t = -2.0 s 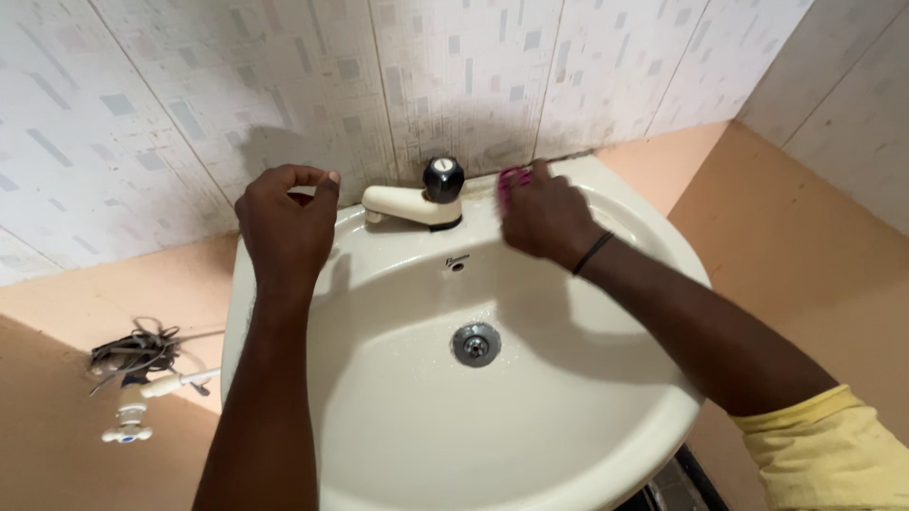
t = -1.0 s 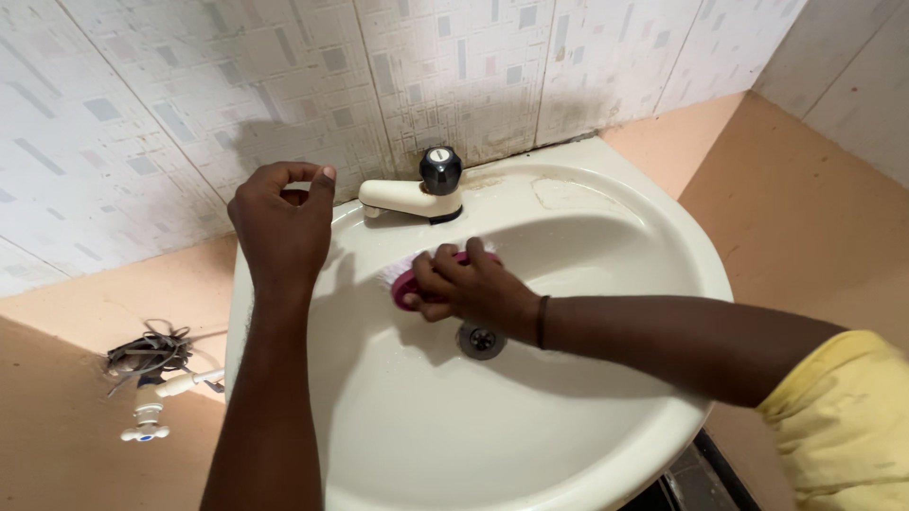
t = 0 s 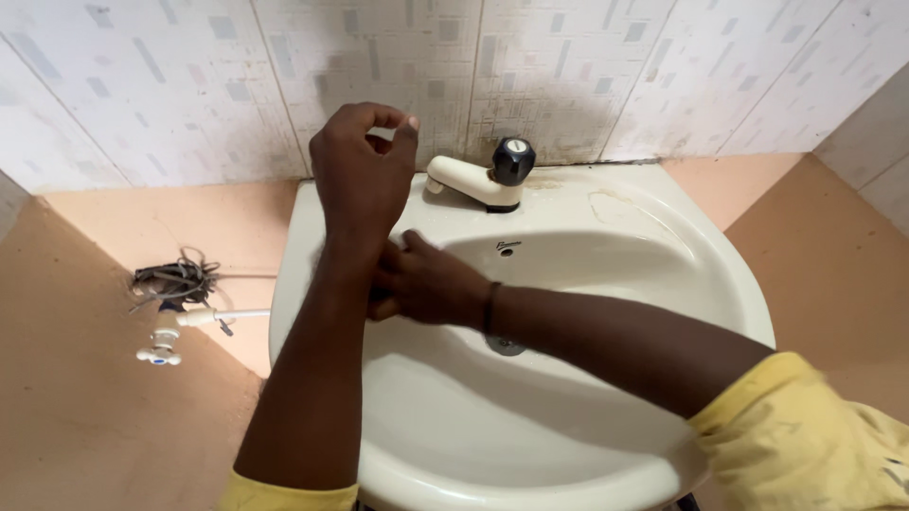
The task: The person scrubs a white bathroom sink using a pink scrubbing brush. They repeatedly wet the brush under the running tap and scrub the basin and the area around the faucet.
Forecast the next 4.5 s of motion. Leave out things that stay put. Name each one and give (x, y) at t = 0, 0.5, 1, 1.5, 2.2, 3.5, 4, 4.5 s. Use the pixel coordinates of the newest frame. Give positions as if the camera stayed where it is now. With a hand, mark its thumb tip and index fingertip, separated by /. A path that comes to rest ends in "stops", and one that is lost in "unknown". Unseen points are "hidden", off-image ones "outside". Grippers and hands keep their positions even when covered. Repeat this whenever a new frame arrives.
pink scrubbing brush: (580, 240) (567, 236) (506, 257) (498, 269) (428, 266) (400, 373) (424, 282) (555, 273)
left hand: (413, 119)/(401, 124) (412, 124)/(399, 126) (407, 124)/(396, 126) (416, 123)/(404, 128) (395, 112)/(385, 118) (396, 112)/(386, 116) (400, 117)/(388, 121) (410, 123)/(398, 128)
right hand: (391, 290)/(378, 309) (576, 260)/(546, 248) (531, 272)/(494, 272) (517, 280)/(462, 299) (448, 277)/(411, 281) (408, 408)/(391, 351) (407, 326)/(382, 333) (554, 299)/(521, 302)

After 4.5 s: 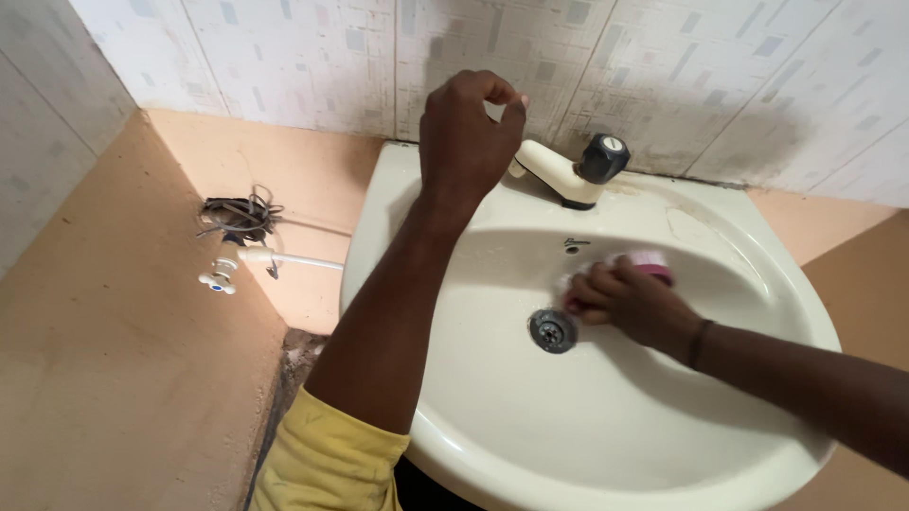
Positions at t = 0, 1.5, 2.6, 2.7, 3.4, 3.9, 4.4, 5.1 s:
pink scrubbing brush: (622, 280) (592, 382) (720, 307) (692, 289) (672, 220) (643, 213) (659, 195) (652, 192)
left hand: (523, 98)/(509, 101) (544, 146)/(524, 146) (547, 152)/(529, 149) (546, 151)/(528, 145) (535, 158)/(519, 149) (537, 161)/(522, 148) (546, 170)/(535, 129) (552, 181)/(547, 127)
right hand: (615, 306)/(580, 302) (605, 419)/(574, 383) (705, 342)/(657, 322) (695, 320)/(652, 304) (667, 249)/(650, 196) (633, 241)/(636, 187) (641, 224)/(653, 168) (637, 218)/(646, 163)

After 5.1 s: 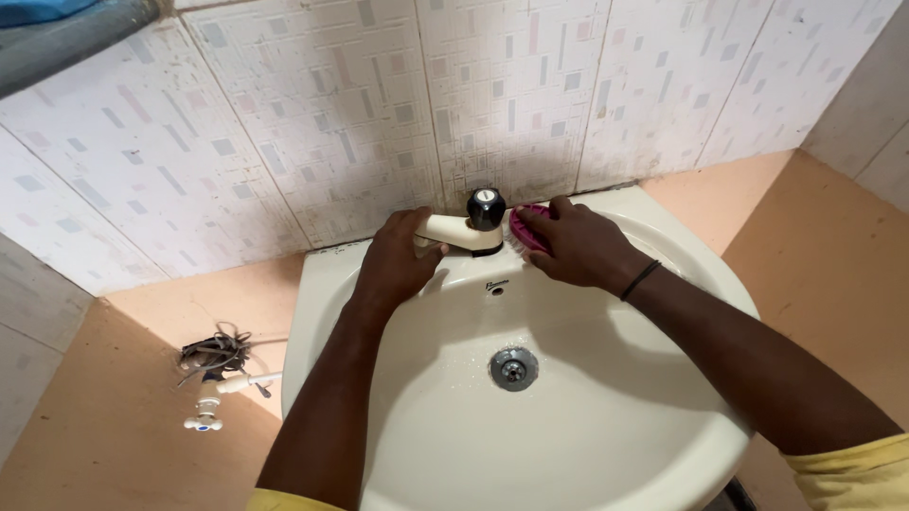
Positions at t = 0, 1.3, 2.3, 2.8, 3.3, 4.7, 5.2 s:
pink scrubbing brush: (535, 230) (524, 252) (521, 255) (485, 272) (568, 238) (511, 258) (507, 265)
left hand: (448, 250)/(429, 210) (443, 248)/(427, 210) (438, 245)/(421, 211) (437, 245)/(421, 213) (434, 242)/(417, 214) (423, 239)/(409, 219) (422, 243)/(410, 225)
right hand: (532, 256)/(523, 208) (529, 281)/(518, 229) (531, 290)/(510, 234) (498, 312)/(471, 258) (576, 274)/(560, 222) (511, 293)/(507, 248) (510, 298)/(494, 245)

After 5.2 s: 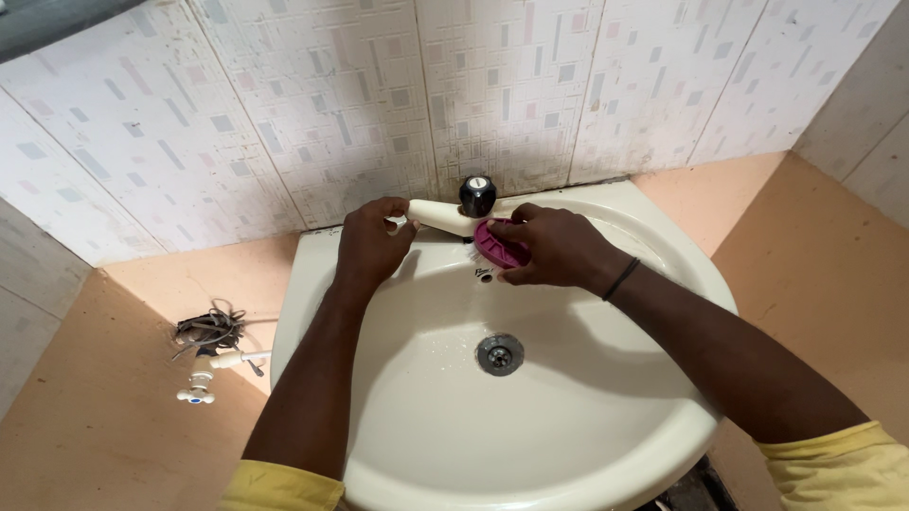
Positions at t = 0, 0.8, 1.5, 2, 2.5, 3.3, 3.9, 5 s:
pink scrubbing brush: (501, 247) (468, 259) (558, 211) (560, 205) (582, 194) (565, 205) (563, 211) (532, 231)
left hand: (418, 223)/(407, 205) (420, 221)/(408, 206) (427, 216)/(416, 204) (438, 219)/(431, 203) (464, 228)/(452, 202) (469, 235)/(458, 207) (457, 229)/(446, 206) (450, 226)/(439, 207)
right hand: (502, 280)/(489, 227) (483, 293)/(456, 242) (561, 241)/(553, 194) (556, 236)/(556, 187) (572, 232)/(590, 213) (553, 241)/(562, 191) (556, 244)/(555, 188) (534, 260)/(525, 214)

